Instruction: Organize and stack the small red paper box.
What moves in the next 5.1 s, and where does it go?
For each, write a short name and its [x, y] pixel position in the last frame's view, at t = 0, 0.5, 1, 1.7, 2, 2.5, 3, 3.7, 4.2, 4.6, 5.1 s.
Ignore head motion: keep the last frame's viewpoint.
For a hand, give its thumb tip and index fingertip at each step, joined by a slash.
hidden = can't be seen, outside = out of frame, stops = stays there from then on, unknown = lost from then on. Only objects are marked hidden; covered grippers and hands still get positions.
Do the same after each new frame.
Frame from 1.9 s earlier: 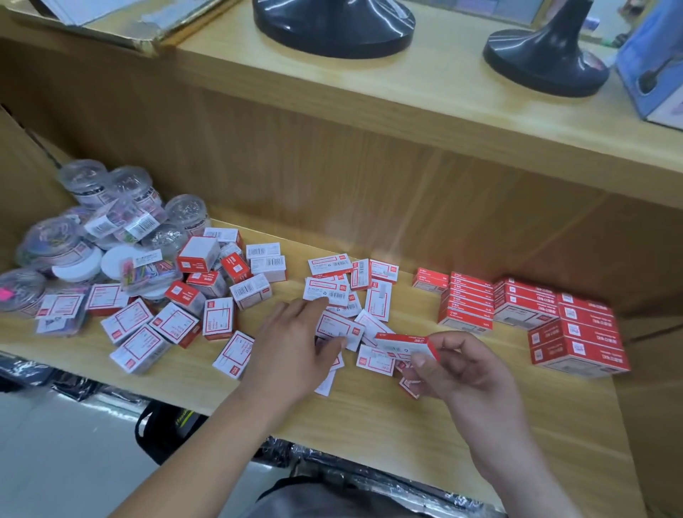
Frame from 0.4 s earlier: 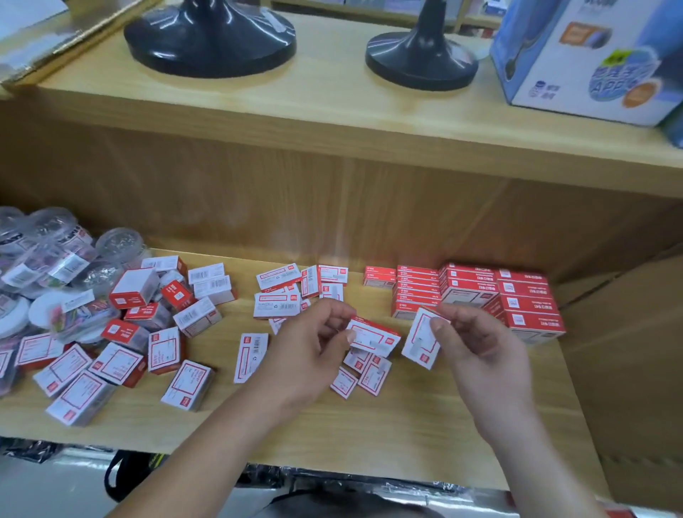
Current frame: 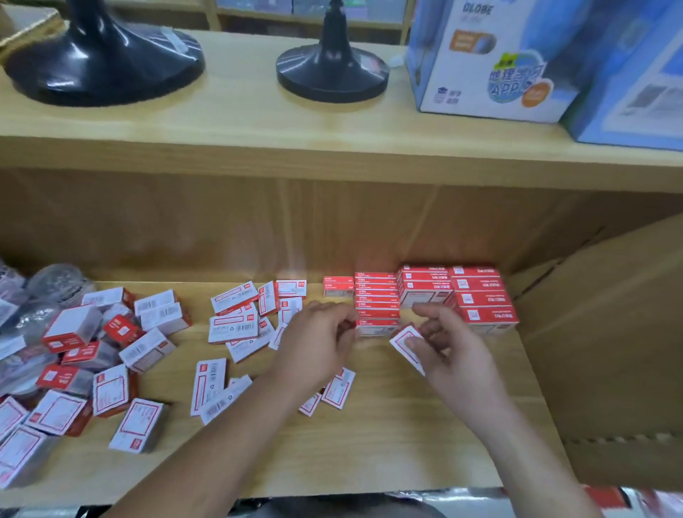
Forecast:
red and white staple box: [409, 346] [385, 336] [381, 329] stops
red and white staple box: [294, 343] [294, 343] [294, 343] [294, 343] [294, 343] [286, 344] [355, 353] [377, 338] [364, 339] stops
tiny red and white box: [318, 364] [318, 364] [318, 364] [318, 364] [318, 364] [318, 364] [318, 364] [318, 364] [318, 364] [319, 361] [326, 347]
left hand: [350, 334]/[360, 324] [346, 334]/[347, 336] [366, 334]/[352, 333] [283, 387]/[279, 375] [266, 422]/[262, 383] [259, 356]/[273, 326] [318, 355]/[330, 335] [319, 394]/[305, 346] [313, 388]/[300, 352] [306, 387]/[301, 356] [292, 360]/[298, 343]
right hand: [411, 341]/[410, 317] [410, 350]/[414, 335] [394, 338]/[394, 322] [350, 397]/[355, 371] [312, 391]/[325, 346] [309, 369]/[309, 362] [364, 362]/[361, 354] [388, 342]/[393, 338] [379, 371]/[380, 375] [316, 396]/[321, 359] [318, 356]/[315, 341]

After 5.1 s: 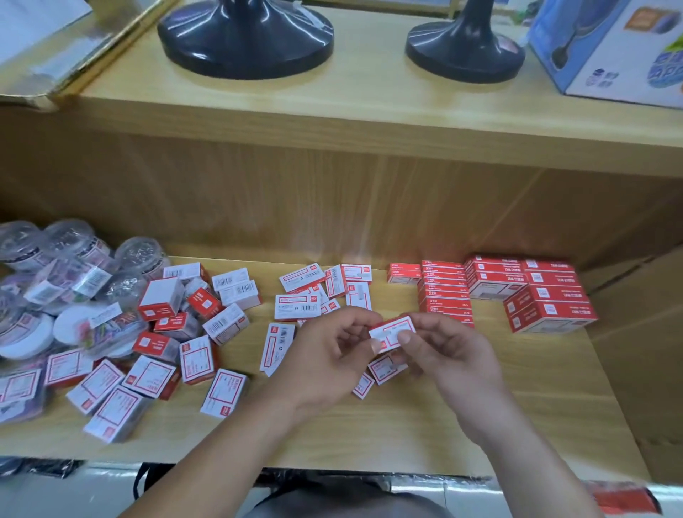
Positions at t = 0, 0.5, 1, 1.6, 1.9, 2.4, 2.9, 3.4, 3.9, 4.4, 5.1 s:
tiny red and white box: [392, 333] [438, 336] [408, 319] [386, 315] [392, 316] [402, 288] [405, 280] stops
tiny red and white box: [386, 368] [379, 353] [363, 328] [383, 329] [391, 329] [400, 296] [404, 289] stops
red and white staple box: [359, 296] [359, 296] [359, 296] [359, 296] [359, 296] [359, 296] [359, 296] [359, 296] [359, 296] [360, 334] [362, 340]
red and white staple box: [283, 366] [283, 366] [283, 366] [283, 366] [283, 366] [283, 366] [283, 366] [283, 366] [309, 352] [300, 358] [297, 351]
left hand: [375, 343]/[382, 326] [382, 362]/[382, 349] [358, 339]/[362, 316] [371, 339]/[363, 309] [385, 342]/[383, 317] [402, 299]/[399, 282] [406, 291]/[382, 289] [400, 292]/[383, 289] [305, 352]/[301, 344] [304, 375]/[293, 343] [292, 372]/[277, 348]
right hand: [403, 340]/[400, 326] [451, 329]/[443, 317] [413, 318]/[414, 311] [385, 345]/[380, 306] [398, 336]/[394, 301] [444, 297]/[439, 289] [435, 293]/[438, 283] [433, 300]/[429, 290] [356, 346]/[354, 326] [358, 371]/[350, 357] [346, 358]/[365, 327]

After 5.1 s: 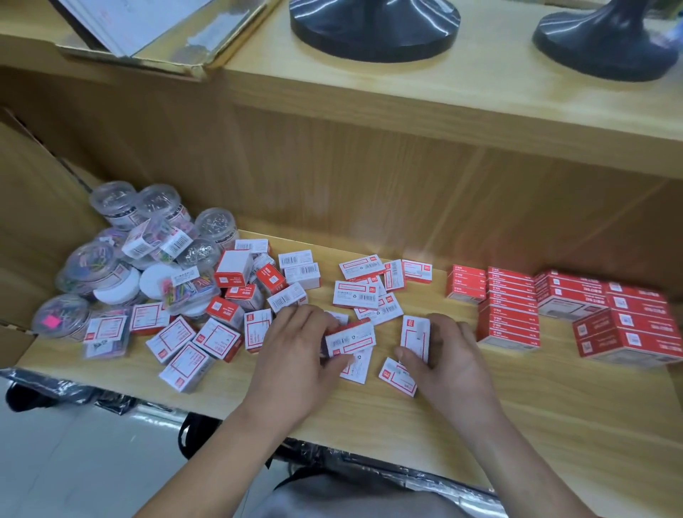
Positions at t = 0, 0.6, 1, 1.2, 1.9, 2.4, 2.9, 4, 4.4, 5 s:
tiny red and white box: [398, 377] [398, 377] [398, 377] [398, 377] [398, 377] [398, 377] [398, 377] [398, 377] [398, 377] [421, 375]
red and white staple box: [415, 339] [432, 341] [427, 346] [455, 356] [540, 364] [519, 365] [518, 349] stops
red and white staple box: [351, 339] [375, 343] [376, 345] [400, 345] [485, 378] [495, 378] [515, 360] stops
red and white staple box: [357, 364] [357, 364] [357, 364] [357, 364] [357, 364] [357, 364] [357, 364] [357, 364] [359, 354] [372, 358]
left hand: [346, 358]/[335, 332] [367, 360]/[365, 341] [376, 363]/[383, 312] [405, 355]/[404, 343] [465, 384]/[463, 369] [467, 377]/[478, 363] [498, 361]/[475, 358] [474, 369]/[481, 345] [362, 394]/[353, 370] [367, 393]/[360, 364]
right hand: [399, 353]/[422, 326] [426, 344]/[424, 330] [438, 354]/[437, 330] [468, 365]/[469, 341] [520, 369]/[531, 355] [538, 388]/[538, 359] [516, 378]/[525, 346] [543, 383]/[549, 366] [391, 398]/[407, 365] [407, 388]/[413, 367]

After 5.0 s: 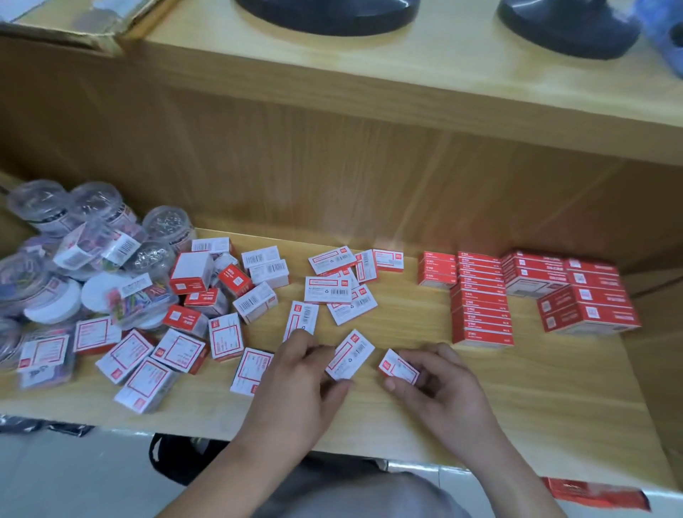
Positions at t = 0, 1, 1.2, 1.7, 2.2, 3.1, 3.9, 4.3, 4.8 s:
tiny red and white box: [399, 367] hidden hidden [348, 353] stops
red and white staple box: [349, 355] [390, 337] [392, 347] [414, 323] [421, 307] [437, 284] [487, 364] [489, 349] [489, 350]
left hand: [347, 390]/[338, 361] [367, 346]/[373, 321] [365, 347]/[381, 335] [366, 305]/[380, 290] [404, 307]/[406, 301] [425, 287]/[407, 293] [466, 365]/[451, 364] [462, 355]/[448, 344] [439, 373]/[446, 359]
right hand: [386, 382]/[391, 360] [408, 346]/[405, 331] [400, 351]/[395, 318] [424, 318]/[421, 316] [473, 298]/[461, 277] [504, 296]/[499, 282] [494, 376]/[496, 372] [494, 358]/[495, 350] [503, 379]/[505, 394]

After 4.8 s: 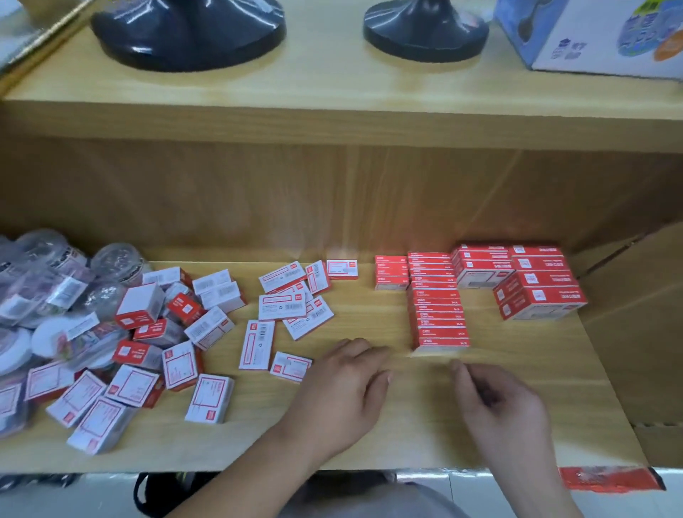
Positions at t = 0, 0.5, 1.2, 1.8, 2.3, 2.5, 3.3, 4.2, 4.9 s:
tiny red and white box: [290, 367] [287, 366] [380, 292] [386, 287] stops
red and white staple box: [282, 305] [282, 305] [293, 287] [326, 297] [341, 303] [373, 289] [438, 361] [438, 354] [438, 354]
left hand: [388, 374]/[395, 360] [281, 382]/[276, 372] [271, 314]/[275, 307] [315, 307]/[326, 292] [324, 302]/[340, 287] [313, 285]/[318, 268] [407, 364]/[412, 357] [251, 416]/[260, 406] [291, 330]/[308, 294]
right hand: [453, 372]/[455, 387] [292, 381]/[285, 359] [382, 301]/[383, 289] [393, 302]/[396, 287] [351, 306]/[347, 284] [386, 293]/[389, 277] [443, 372]/[464, 361] [279, 373]/[284, 344] [310, 327]/[310, 283]

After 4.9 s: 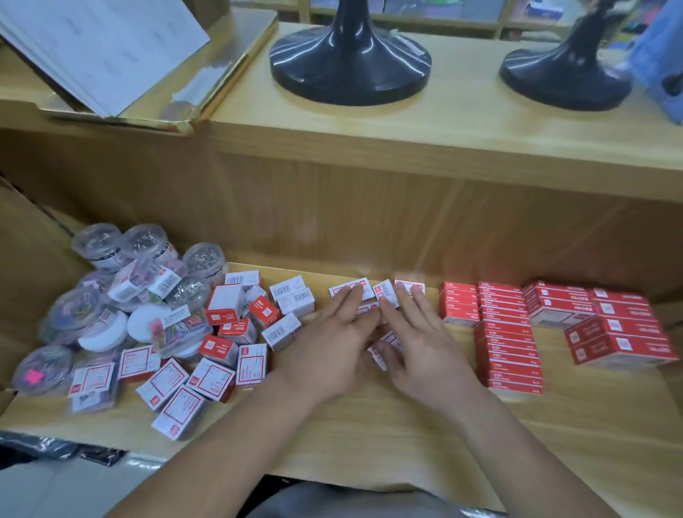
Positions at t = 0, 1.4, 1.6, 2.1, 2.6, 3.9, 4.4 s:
red and white staple box: [351, 289] [410, 353] [424, 361] [439, 371] [427, 420] [506, 391] [512, 391]
red and white staple box: [366, 310] hidden hidden [361, 345] stops
red and white staple box: [384, 348] [418, 381] [418, 381] [418, 381] [418, 381] [516, 446] [529, 423]
tiny red and white box: [385, 293] [402, 330] stops
left hand: [365, 345]/[382, 312] [394, 353]/[409, 330] [397, 365]/[409, 357] [412, 387]/[420, 362] [409, 422]/[420, 394] [459, 424]/[468, 415] [496, 410]/[483, 391]
right hand: [381, 345]/[383, 301] [434, 350]/[426, 340] [451, 361]/[445, 353] [457, 393]/[459, 365] [436, 423]/[439, 412] [516, 401]/[518, 389] [538, 429]/[529, 397]

